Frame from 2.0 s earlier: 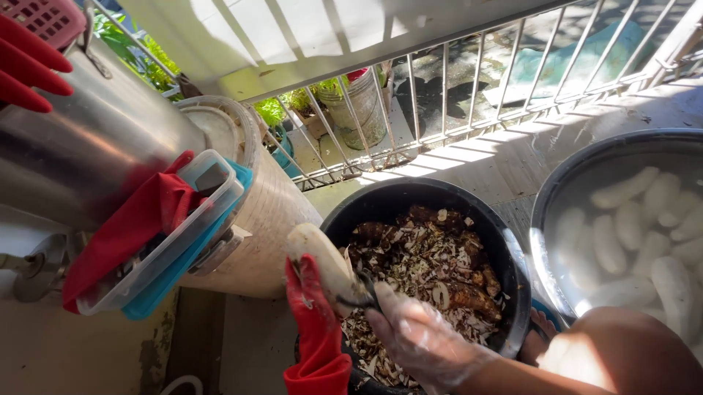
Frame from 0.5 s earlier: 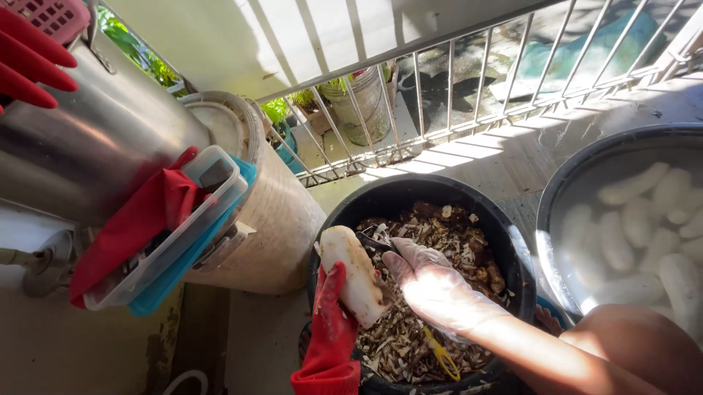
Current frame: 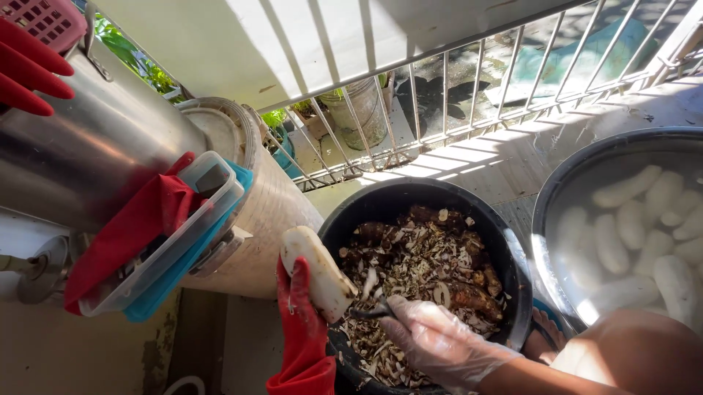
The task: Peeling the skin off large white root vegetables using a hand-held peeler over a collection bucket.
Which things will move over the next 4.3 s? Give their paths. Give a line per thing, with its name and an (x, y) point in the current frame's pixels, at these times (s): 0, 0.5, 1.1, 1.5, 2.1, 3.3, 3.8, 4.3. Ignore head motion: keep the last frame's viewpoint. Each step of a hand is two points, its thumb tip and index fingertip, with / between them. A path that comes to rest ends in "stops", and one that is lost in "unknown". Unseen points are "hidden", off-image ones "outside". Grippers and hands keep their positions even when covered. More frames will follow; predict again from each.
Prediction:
white root vegetable piece: (319, 272) (325, 264) (314, 270) (311, 267) (315, 271) (345, 272) (329, 268) (312, 268)
black peeler: (371, 311) (366, 300) (362, 293) (359, 292) (363, 283) (362, 264) (363, 287) (361, 301)
left hand: (303, 264)/(287, 248) (309, 258)/(290, 240) (296, 261)/(280, 245) (289, 261)/(275, 249) (275, 274)/(309, 248) (338, 262)/(331, 243) (312, 260)/(310, 245) (296, 263)/(289, 249)
right hand: (384, 319)/(384, 310) (372, 313)/(370, 287) (370, 306)/(363, 284) (365, 297)/(369, 297) (369, 303)/(359, 282) (371, 281)/(355, 277) (391, 289)/(388, 286) (373, 314)/(363, 288)

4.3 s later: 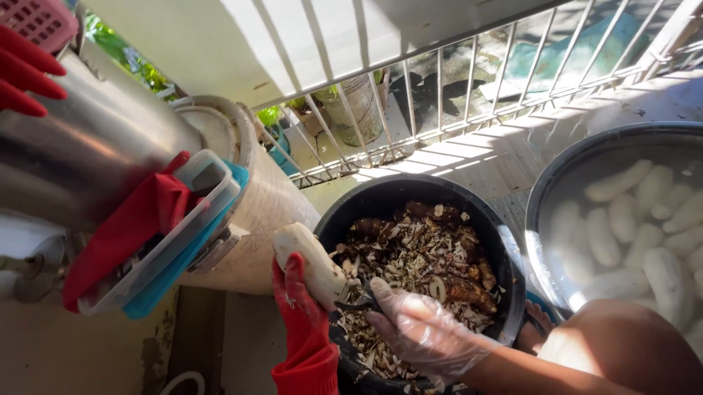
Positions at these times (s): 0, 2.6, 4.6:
white root vegetable piece: (311, 266) (322, 260) (342, 272)
black peeler: (359, 298) (359, 292) (361, 258)
left hand: (296, 261)/(289, 246) (311, 257)/(311, 243) (333, 262)/(329, 243)
right hand: (371, 311)/(361, 286) (374, 316)/(368, 280) (363, 274)/(367, 245)

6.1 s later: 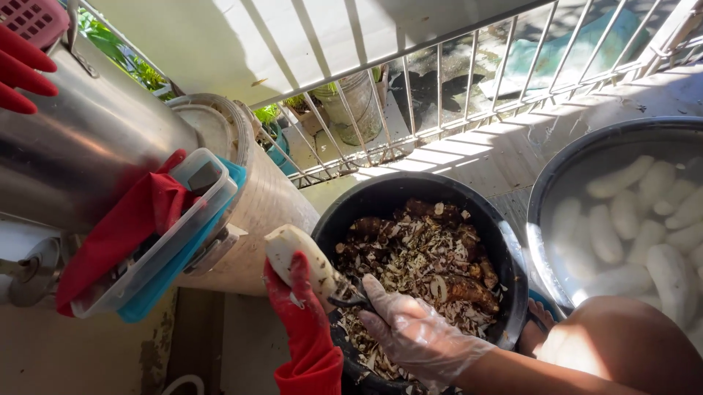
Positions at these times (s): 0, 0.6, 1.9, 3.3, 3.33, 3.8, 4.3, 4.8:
white root vegetable piece: (304, 267) (296, 270) (287, 273) (304, 276) (298, 275) (301, 276) (313, 274) (327, 280)
black peeler: (353, 297) (351, 296) (359, 298) (359, 314) (358, 316) (417, 286) hidden hidden
yellow-handled peeler: (438, 358) (438, 358) (438, 358) (438, 358) (438, 358) (438, 358) (432, 322) (427, 288)
left hand: (299, 260)/(279, 246) (284, 259)/(269, 250) (279, 264)/(257, 255) (276, 264)/(296, 252) (269, 266)/(289, 251) (266, 273)/(290, 248) (279, 269)/(299, 244) (292, 269)/(319, 249)
right hand: (363, 314)/(360, 279) (362, 315)/(353, 269) (375, 317)/(364, 263) (369, 317)/(357, 298) (372, 319)/(358, 289) (420, 298)/(428, 276) (447, 336)/(432, 322) (441, 295)/(444, 298)

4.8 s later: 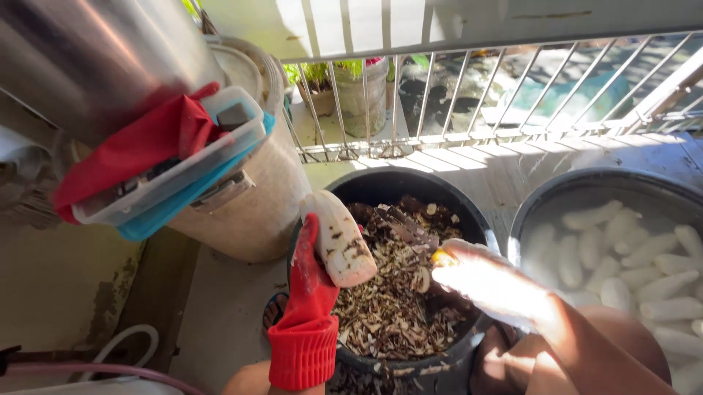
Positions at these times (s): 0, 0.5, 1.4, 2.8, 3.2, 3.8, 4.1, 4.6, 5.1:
white root vegetable piece: (338, 238) (336, 245) (345, 254) (339, 246) (335, 249) (339, 249) stops
yellow-handled peeler: (439, 258) (395, 287) (386, 266) (384, 274) (386, 273) (385, 248) (387, 252) (375, 241) (391, 240)
left hand: (311, 219)/(332, 210) (312, 223)/(343, 216) (319, 227)/(346, 223) (312, 224)/(346, 215) (308, 226)/(335, 217) (303, 227)/(347, 216) (319, 228)/(348, 219) stops
right hand: (438, 274)/(440, 277) (401, 305)/(408, 286) (411, 286)/(414, 276) (410, 278)/(400, 276) (399, 289)/(407, 291) (391, 270)/(397, 279) (400, 279)/(402, 271) (395, 263)/(390, 263) (402, 255)/(411, 255)

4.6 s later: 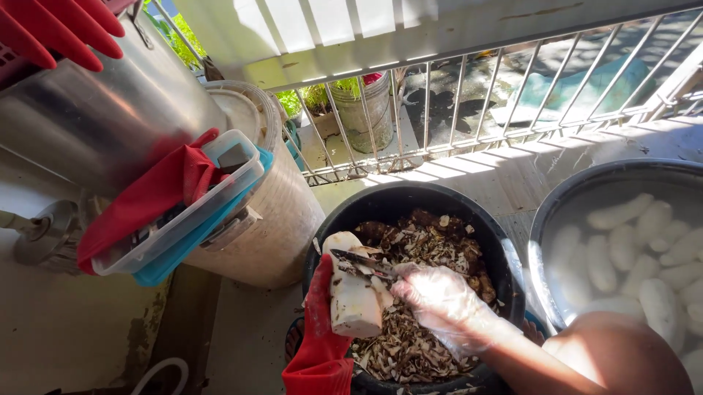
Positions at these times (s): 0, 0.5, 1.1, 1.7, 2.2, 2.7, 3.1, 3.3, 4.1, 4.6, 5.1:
white root vegetable piece: (353, 284) (348, 283) (355, 293) (358, 291) (356, 288) (350, 293) (359, 302) (354, 298) (357, 295) (344, 286) (358, 297)
yellow-handled peeler: (379, 270) (396, 268) (399, 265) (387, 298) (397, 262) (395, 308) (396, 268) (397, 279) (396, 273) (397, 313) (401, 263)
left hand: (325, 263)/(350, 252) (320, 260)/(351, 249) (328, 263)/(364, 258) (336, 261)/(354, 248) (326, 264)/(351, 262) (319, 263)/(347, 252) (334, 266)/(356, 252) (329, 262)/(352, 253) (329, 262)/(348, 253) (317, 259)/(339, 246) (337, 265)/(342, 245)
right hand: (401, 292)/(398, 290) (407, 283)/(418, 281) (403, 287)/(415, 293) (408, 314)/(415, 305) (404, 286)/(416, 287) (410, 322)/(425, 316) (420, 295)/(403, 269) (412, 293)/(413, 301) (401, 290)/(419, 292) (409, 328)/(419, 314) (408, 282)/(421, 274)

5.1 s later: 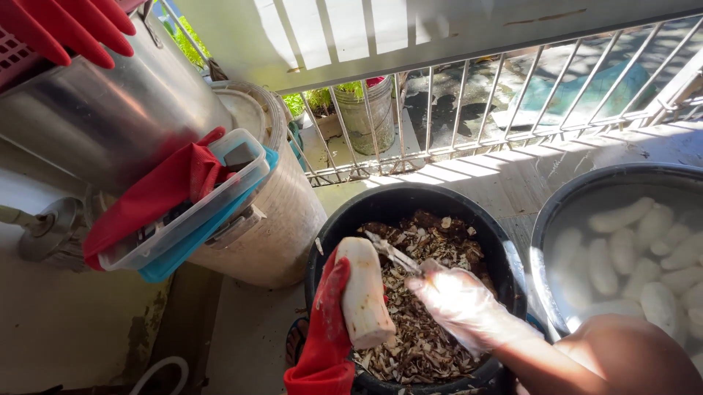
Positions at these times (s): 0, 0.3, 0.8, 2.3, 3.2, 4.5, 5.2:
white root vegetable piece: (364, 293) (349, 279) (361, 290) (366, 290) (363, 297) (389, 325) (387, 328)
yellow-handled peeler: (405, 261) (402, 312) (408, 266) (392, 282) (393, 304) (406, 273) (390, 279)
left hand: (344, 260)/(348, 241) (330, 252)/(329, 234) (337, 257)/(347, 240) (341, 258)/(370, 254) (334, 283)/(356, 266) (396, 338)/(381, 281) (363, 301)/(386, 299)
right hand: (412, 280)/(425, 273) (425, 325)/(419, 305) (416, 294)/(419, 301) (404, 293)/(416, 310) (413, 319)/(413, 319) (446, 309)/(431, 302) (405, 294)/(398, 309)

